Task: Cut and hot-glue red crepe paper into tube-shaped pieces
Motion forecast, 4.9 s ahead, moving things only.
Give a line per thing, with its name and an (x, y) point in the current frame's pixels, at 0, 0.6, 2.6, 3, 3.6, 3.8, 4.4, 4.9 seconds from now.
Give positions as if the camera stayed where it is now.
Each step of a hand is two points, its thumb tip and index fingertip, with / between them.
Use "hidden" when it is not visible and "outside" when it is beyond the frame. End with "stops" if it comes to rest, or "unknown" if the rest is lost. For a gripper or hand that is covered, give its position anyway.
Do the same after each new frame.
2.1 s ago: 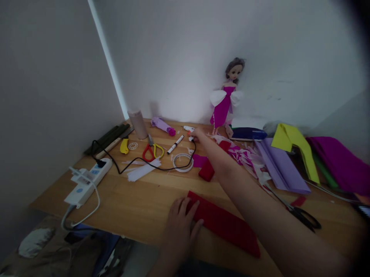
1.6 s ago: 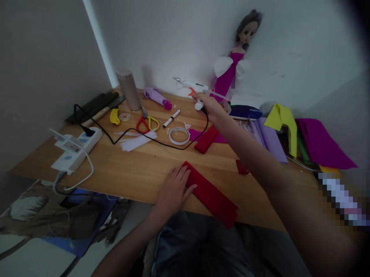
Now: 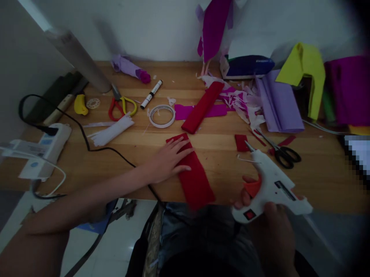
white hot glue gun: (273, 185) hidden hidden (217, 142) (221, 143) (222, 143) (226, 144) (222, 142)
wide folded red crepe paper strip: (191, 171) (176, 171) (174, 162) stops
left hand: (192, 170)/(194, 151) (181, 156)/(191, 154) (174, 140)/(173, 133) (174, 140)/(173, 134) (179, 144)/(183, 145) (185, 159)/(189, 151) stops

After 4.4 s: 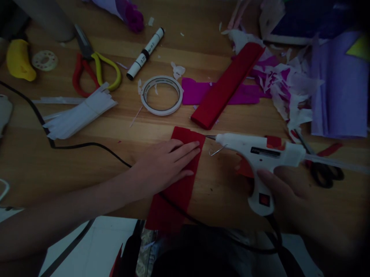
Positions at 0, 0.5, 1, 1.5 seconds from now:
right hand: (255, 168)/(262, 195) (252, 167)/(264, 196) (251, 168)/(265, 198) (246, 168)/(266, 200)

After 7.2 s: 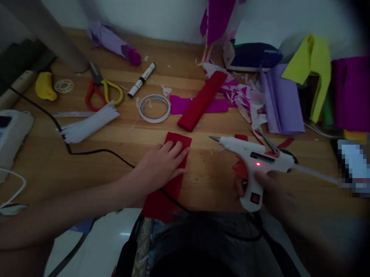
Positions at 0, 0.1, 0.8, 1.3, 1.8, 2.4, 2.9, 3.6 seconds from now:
white hot glue gun: (257, 158) (242, 155) (225, 145) (225, 146) (225, 146) stops
right hand: (247, 169)/(236, 187) (239, 167)/(234, 188) (223, 155)/(240, 177) (223, 157)/(237, 177) (221, 159)/(236, 178) (222, 158)/(238, 179) (221, 157)/(238, 179) (222, 160)/(239, 183)

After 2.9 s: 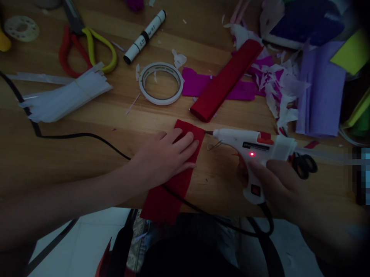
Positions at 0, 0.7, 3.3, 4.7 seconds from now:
white hot glue gun: (251, 147) (253, 148) (277, 188) (261, 186)
left hand: (192, 161)/(195, 143) (192, 161)/(195, 144) (190, 155)/(192, 137) (267, 237)/(242, 229)
right hand: (248, 162)/(259, 188) (246, 165)/(258, 191) (271, 210)/(238, 212) unknown

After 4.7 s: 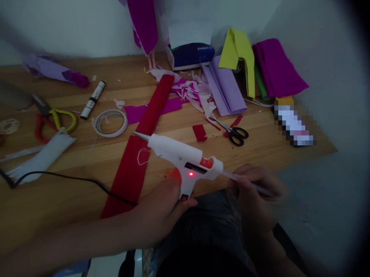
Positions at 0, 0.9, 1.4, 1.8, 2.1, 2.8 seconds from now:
white hot glue gun: (188, 164) (193, 157) (204, 147) (215, 153) (211, 157) (195, 149)
wide folded red crepe paper strip: (127, 180) (127, 180) (127, 180) (141, 180) (151, 180) (152, 177)
left hand: (194, 196)/(186, 201) (203, 212)/(197, 212) unknown

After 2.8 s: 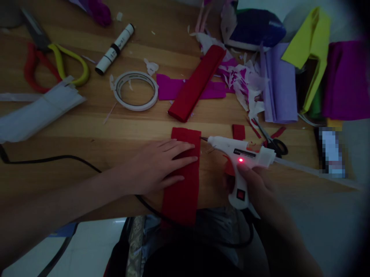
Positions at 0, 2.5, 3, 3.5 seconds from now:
white hot glue gun: (240, 155) (242, 174) (242, 177) (242, 173)
left hand: (183, 176)/(197, 160) (183, 176)/(194, 163) (183, 175)/(194, 162) (181, 171)/(190, 156)
right hand: (236, 163)/(231, 182) (236, 182)/(246, 206) (236, 186)/(244, 211) (236, 180)/(233, 197)

